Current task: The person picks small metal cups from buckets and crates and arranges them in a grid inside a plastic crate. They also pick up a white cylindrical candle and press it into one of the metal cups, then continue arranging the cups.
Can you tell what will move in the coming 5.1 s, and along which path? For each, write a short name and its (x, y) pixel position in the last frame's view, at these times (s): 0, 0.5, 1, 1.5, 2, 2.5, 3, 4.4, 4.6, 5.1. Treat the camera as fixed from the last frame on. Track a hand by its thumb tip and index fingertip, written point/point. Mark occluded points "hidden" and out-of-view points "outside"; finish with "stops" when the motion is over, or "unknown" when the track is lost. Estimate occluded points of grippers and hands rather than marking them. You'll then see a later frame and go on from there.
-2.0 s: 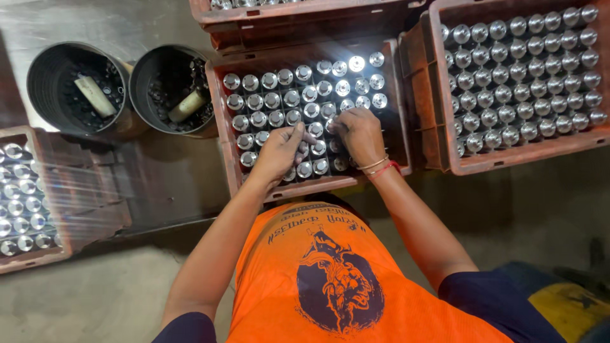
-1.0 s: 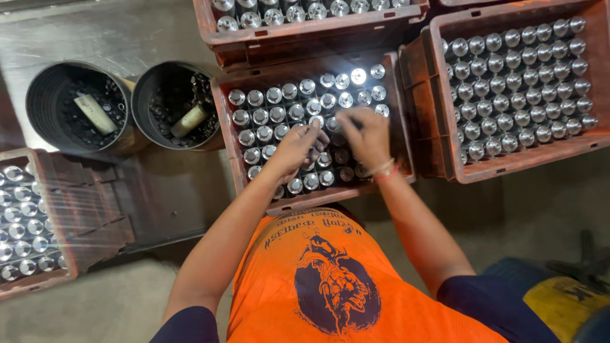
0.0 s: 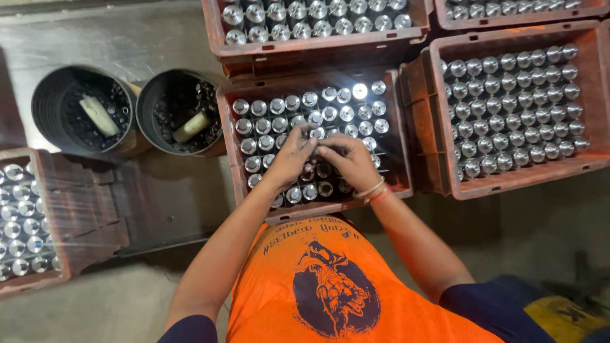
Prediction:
left hand: (317, 140)/(316, 128) (317, 142)/(324, 137) (311, 139)/(312, 132) (324, 157)/(325, 148) (319, 155)/(323, 148) (339, 155)/(336, 153) (327, 160)/(333, 155) (318, 164)/(325, 158) (313, 165)/(319, 159) (327, 171)/(327, 166)
right hand: (321, 148)/(318, 143) (343, 120)/(346, 112) (356, 129)/(347, 112) (336, 154)/(338, 140) (350, 137)/(350, 130) (348, 162)/(346, 151) (360, 154)/(355, 148) (341, 175)/(345, 171) (348, 179)/(347, 180) (339, 179)/(337, 170)

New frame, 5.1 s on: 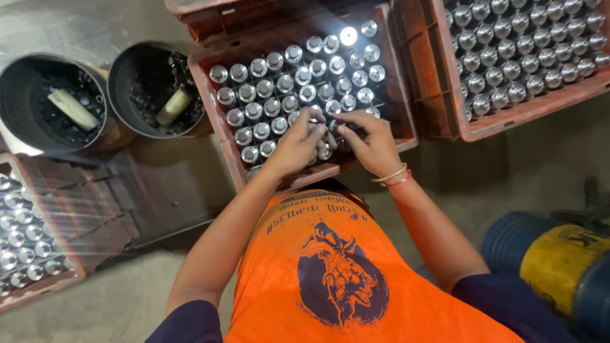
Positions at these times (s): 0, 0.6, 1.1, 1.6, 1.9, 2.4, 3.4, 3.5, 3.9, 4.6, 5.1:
left hand: (325, 127)/(324, 122) (319, 123)/(325, 114) (345, 123)/(341, 135) (343, 129)/(344, 129) (313, 126)/(320, 115) (331, 128)/(336, 121) (315, 133)/(315, 114) (318, 132)/(314, 113) (328, 140)/(335, 110) (291, 125)/(287, 110) (298, 117)/(287, 102)
right hand: (339, 134)/(336, 124) (365, 126)/(360, 123) (353, 127)/(359, 114) (366, 133)/(368, 119) (351, 149)/(355, 141) (350, 143)/(346, 138) (367, 146)/(363, 146) (366, 143)/(364, 144) (336, 145)/(334, 126) (347, 29)/(352, 23) (349, 51)/(342, 27)

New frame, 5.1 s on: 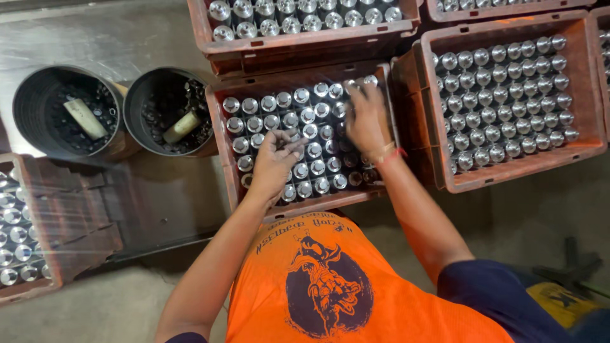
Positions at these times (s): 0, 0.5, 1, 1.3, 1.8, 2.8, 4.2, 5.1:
handful of small dark metal cups: hidden hidden hidden hidden hidden (150, 113) (315, 166) (312, 164)
left hand: (298, 154)/(289, 140) (311, 153)/(301, 131) (186, 164)/(177, 158) (175, 131)/(165, 124) (199, 83)/(175, 61) (154, 103)/(161, 107) (317, 138)/(322, 158) (313, 153)/(323, 159)
right hand: (350, 104)/(346, 83) (361, 96)/(364, 92) (372, 88)/(370, 80) (363, 101)/(365, 83) (368, 152)/(382, 135) (351, 166)/(359, 155) (362, 129)/(361, 104) (373, 108)/(373, 109)

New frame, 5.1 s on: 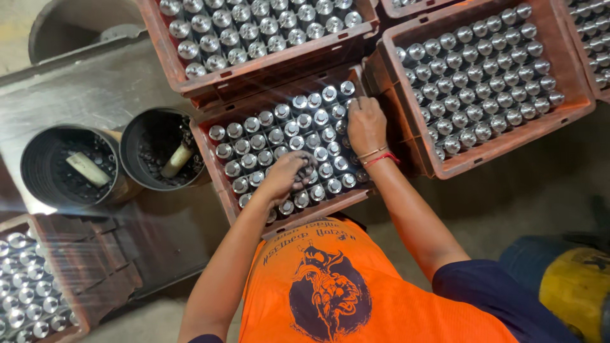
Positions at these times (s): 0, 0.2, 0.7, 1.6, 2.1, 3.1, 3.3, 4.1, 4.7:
handful of small dark metal cups: (305, 171) (302, 174) (313, 170) (314, 169) (313, 169) (312, 170) (312, 171) (315, 174) (320, 173)
left hand: (305, 162)/(314, 165) (303, 160)/(310, 161) (315, 155)/(323, 156) (315, 151)/(326, 157) (321, 165)/(321, 165) (317, 157)/(321, 153) (321, 159)/(326, 155) (315, 162)/(319, 157) (341, 171)/(341, 168)
right hand: (354, 108)/(354, 109) (359, 120)/(357, 104) (322, 157)/(327, 147) (352, 145)/(343, 129) (327, 164)/(325, 153) (361, 138)/(356, 121) (340, 150)/(340, 134) (358, 151)/(348, 143) (343, 182)/(344, 165)

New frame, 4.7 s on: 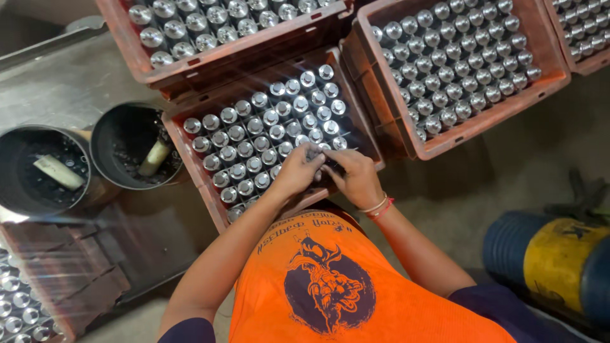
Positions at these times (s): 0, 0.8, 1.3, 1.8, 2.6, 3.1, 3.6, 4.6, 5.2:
white cylindrical candle: (154, 157) (154, 157) (154, 157) (154, 157) (154, 157) hidden hidden (271, 152) (258, 173)
handful of small dark metal cups: (302, 161) (309, 160) (304, 160) (298, 161) (129, 159) hidden hidden hidden hidden
left hand: (323, 157)/(324, 154) (314, 147)/(318, 147) (344, 158)/(341, 155) (297, 143)/(302, 144) (104, 146)/(115, 139) (146, 158)/(137, 140) (147, 148)/(129, 131) (209, 213)/(197, 207) (215, 213)/(219, 209)
right hand: (325, 168)/(325, 150) (343, 163)/(342, 155) (348, 155)/(345, 157) (347, 169)/(350, 168) (353, 149)/(355, 156) (337, 157)/(343, 156) (334, 156)/(343, 143) (249, 184)/(238, 151) (237, 200)/(217, 183)

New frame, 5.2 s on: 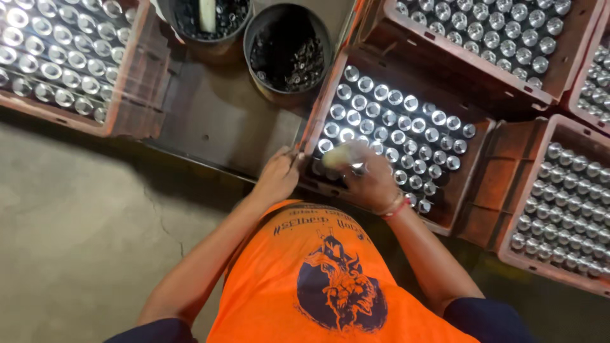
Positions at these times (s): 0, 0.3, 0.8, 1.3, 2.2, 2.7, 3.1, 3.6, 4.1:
white cylindrical candle: (341, 156) (353, 131) (344, 101) (356, 63) (375, 114) (351, 152) (383, 186) (394, 149) (387, 118)
left hand: (301, 155)/(302, 154) (303, 156)/(300, 161) (307, 156)/(299, 160) (305, 156)/(297, 163) stops
right hand: (340, 162)/(348, 138) (343, 139)/(360, 113) (348, 106)/(363, 73) (363, 75)/(378, 41) (369, 122)/(383, 106) (359, 161)/(375, 138) (366, 184)/(374, 172) (386, 160)/(396, 144) (384, 126)/(410, 101)

